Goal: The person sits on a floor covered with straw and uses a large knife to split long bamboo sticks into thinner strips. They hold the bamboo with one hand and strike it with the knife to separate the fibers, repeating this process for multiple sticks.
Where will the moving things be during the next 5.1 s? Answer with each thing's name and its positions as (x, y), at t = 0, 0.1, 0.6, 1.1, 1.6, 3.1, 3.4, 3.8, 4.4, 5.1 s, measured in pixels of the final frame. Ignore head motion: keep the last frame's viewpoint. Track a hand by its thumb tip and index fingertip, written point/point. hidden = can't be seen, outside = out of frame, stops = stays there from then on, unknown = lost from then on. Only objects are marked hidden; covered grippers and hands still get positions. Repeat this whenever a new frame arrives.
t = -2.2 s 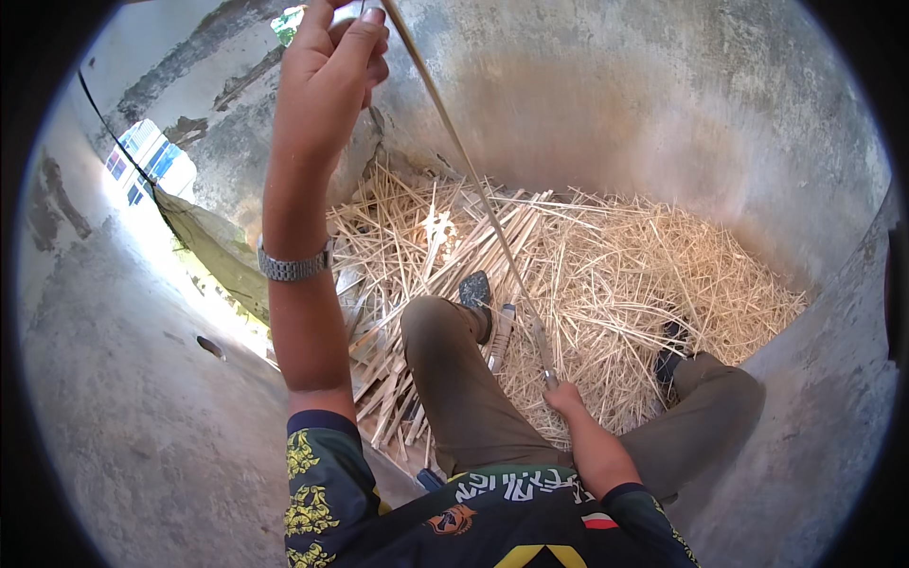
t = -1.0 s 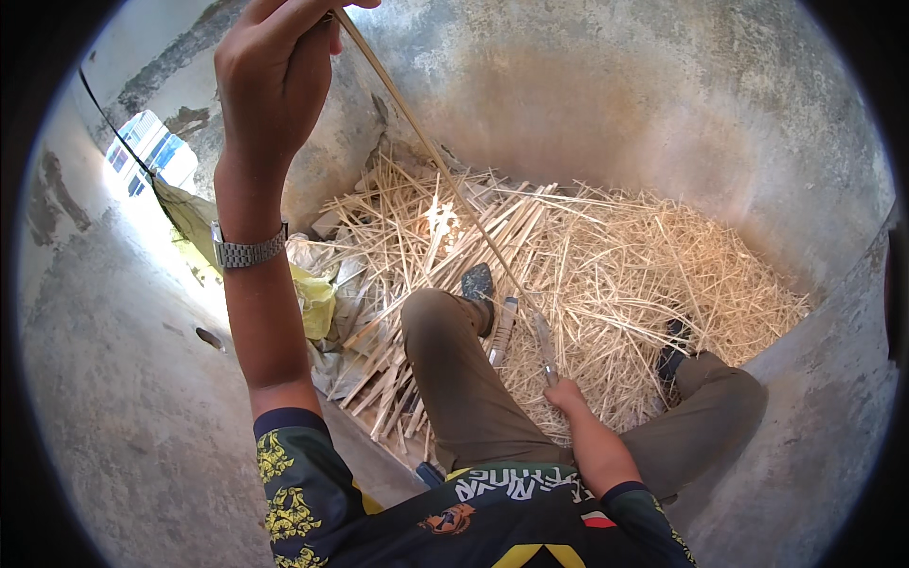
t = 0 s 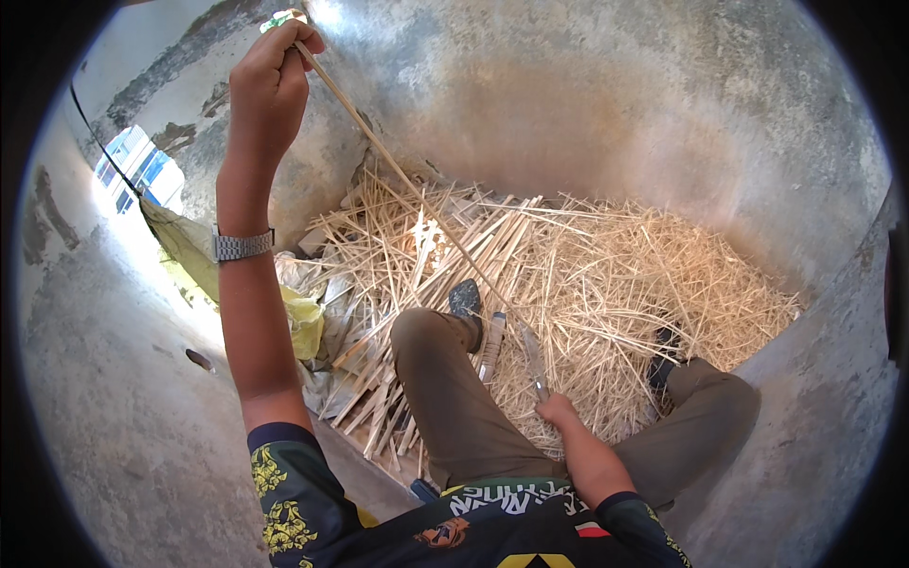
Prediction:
long thin bamboo strip: (391, 160) (396, 158) (393, 157) (385, 176) (392, 177) (492, 197) (482, 188) (470, 178) (473, 187) (464, 187)
large steel knife: (535, 368) (537, 365) (537, 365) (536, 366) (537, 366) (546, 369) (542, 359) (570, 369) (543, 303) (538, 337)
left hand: (293, 50)/(318, 41) (302, 48)/(322, 36) (311, 55)/(323, 29) (286, 71)/(297, 56) (297, 66)/(306, 47) (488, 180)/(493, 177) (472, 178)/(477, 175) (466, 185)/(473, 178) (484, 189)/(482, 186) (481, 200)/(480, 194)
right hand: (539, 407)/(546, 399) (540, 407)/(548, 399) (539, 406)/(549, 403) (539, 407)/(547, 405) (540, 406)/(548, 402) (539, 399)/(543, 404) (537, 390)/(548, 395) (576, 417)/(588, 422) (535, 370)/(545, 378) (532, 390)/(540, 396)

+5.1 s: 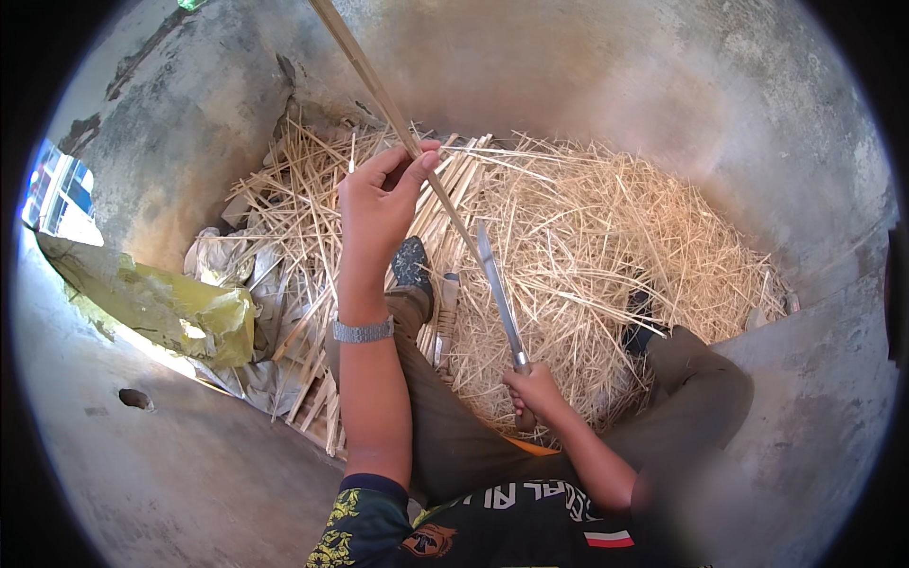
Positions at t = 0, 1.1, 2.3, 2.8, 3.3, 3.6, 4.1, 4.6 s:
long thin bamboo strip: (406, 138) (431, 141) (413, 136) (405, 132) (391, 131) (354, 139) (396, 131) (397, 131)
large steel knife: (504, 312) (499, 301) (497, 290) (500, 304) (501, 304) (482, 303) (498, 292) (544, 271)
left hand: (432, 156)/(430, 145) (469, 160)/(445, 173) (458, 154)/(438, 190) (461, 147)/(427, 189) (402, 135)/(443, 143) (373, 136)/(401, 124) (401, 134)/(426, 133) (406, 136)/(402, 130)
right hand: (503, 375)/(512, 382) (500, 379)/(511, 390) (498, 381)/(514, 395) (503, 381)/(514, 393) (505, 381)/(516, 393) (497, 390)/(509, 403) (505, 381)/(520, 393) (533, 364)/(544, 374)

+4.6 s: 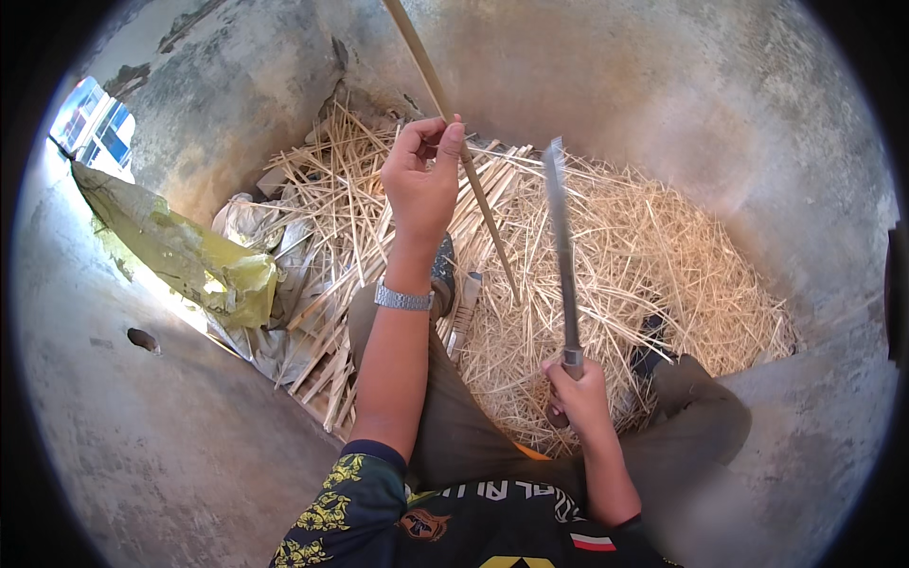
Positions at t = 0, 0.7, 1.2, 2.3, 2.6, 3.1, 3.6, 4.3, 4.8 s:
long thin bamboo strip: (450, 122) (461, 118) (464, 117) (476, 114) (455, 114) (450, 110) (452, 111) (456, 102) (462, 105)
large steel knife: (567, 277) (527, 288) (540, 293) (585, 281) (549, 282) (554, 277) (562, 279) stops
left hand: (458, 128)/(454, 122) (477, 135)/(469, 131) (473, 132)/(468, 132) (486, 133)/(482, 129) (469, 129)/(465, 128) (467, 130)/(463, 131) (473, 131)/(466, 137) stops
right hand: (544, 365)/(553, 376) (531, 366)/(543, 383) (536, 367)/(549, 387) (537, 376)/(546, 390) (534, 376)/(541, 389) (527, 377)/(534, 392) (520, 376)/(529, 392) (531, 374)/(543, 388) (529, 373)/(534, 393)

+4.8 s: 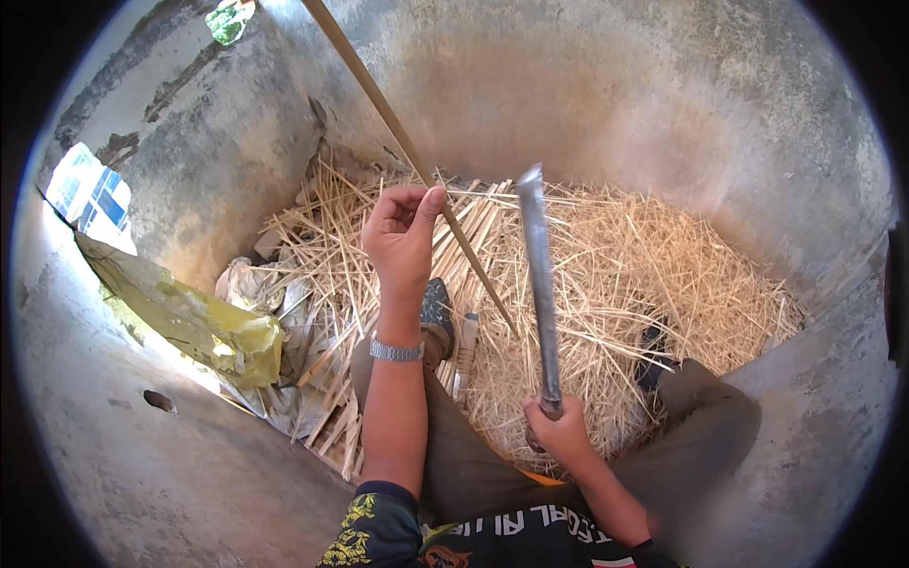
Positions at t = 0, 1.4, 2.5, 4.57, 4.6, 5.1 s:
large steel knife: (544, 305) (506, 327) (511, 336) (543, 303) (536, 309) (514, 321)

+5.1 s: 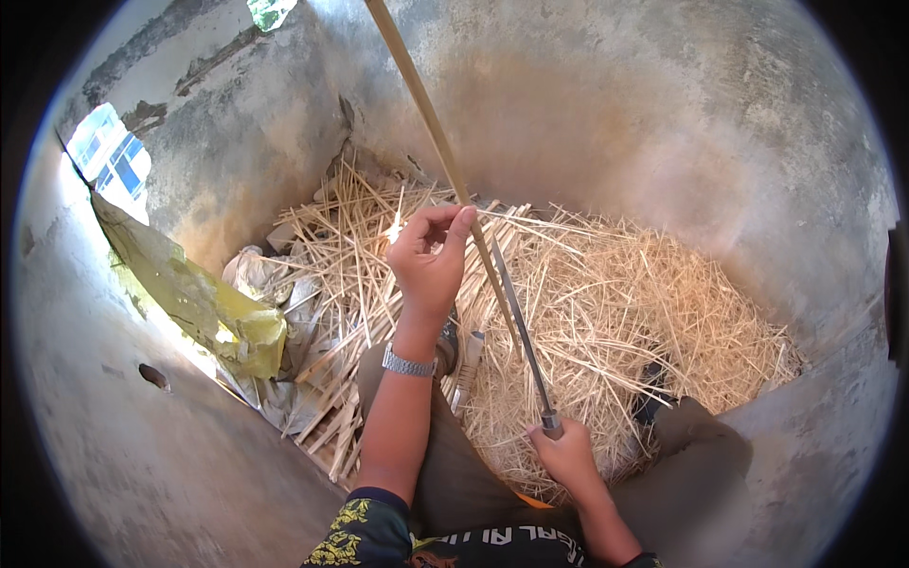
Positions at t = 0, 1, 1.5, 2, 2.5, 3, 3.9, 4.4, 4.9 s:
long thin bamboo strip: (456, 180) (467, 179) (485, 168) (488, 189) (473, 189) (484, 193) (472, 186) (478, 189) (480, 200)
large steel knife: (527, 344) (560, 332) (581, 336) (555, 343) (569, 336) (555, 342) (566, 333) (575, 329) (552, 340)
left hand: (469, 213)/(463, 210) (481, 218)/(473, 213) (496, 220)/(489, 208) (490, 216)/(483, 206) (480, 211)/(476, 200) (484, 213)/(484, 206) (475, 206)/(479, 202) (480, 207)/(480, 203) (484, 216)/(482, 211)

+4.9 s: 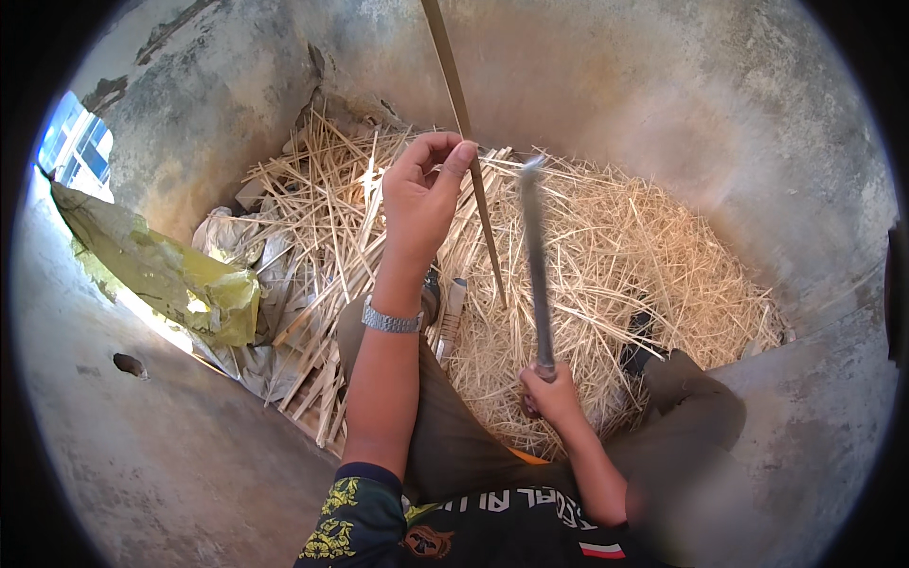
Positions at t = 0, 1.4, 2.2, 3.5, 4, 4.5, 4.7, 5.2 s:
long thin bamboo strip: (466, 133) (480, 168) (484, 149) (437, 157) (441, 143) (457, 146) (453, 136) (462, 128)
large steel knife: (540, 287) (504, 296) (517, 337) (524, 274) (508, 286) (546, 280) (512, 274) (526, 269)
left hand: (471, 151)/(469, 146) (468, 149)/(465, 141) (488, 138)/(479, 135) (439, 138)/(450, 136) (450, 139)/(450, 126) (472, 145)/(462, 139) (470, 144)/(463, 135) (479, 143)/(481, 125)
right hand: (521, 370)/(532, 388) (509, 369)/(513, 386) (505, 376)/(511, 386) (510, 348)/(515, 360) (498, 361)/(508, 380) (504, 361)/(511, 374) (509, 363)/(519, 378) (516, 359)/(523, 377)

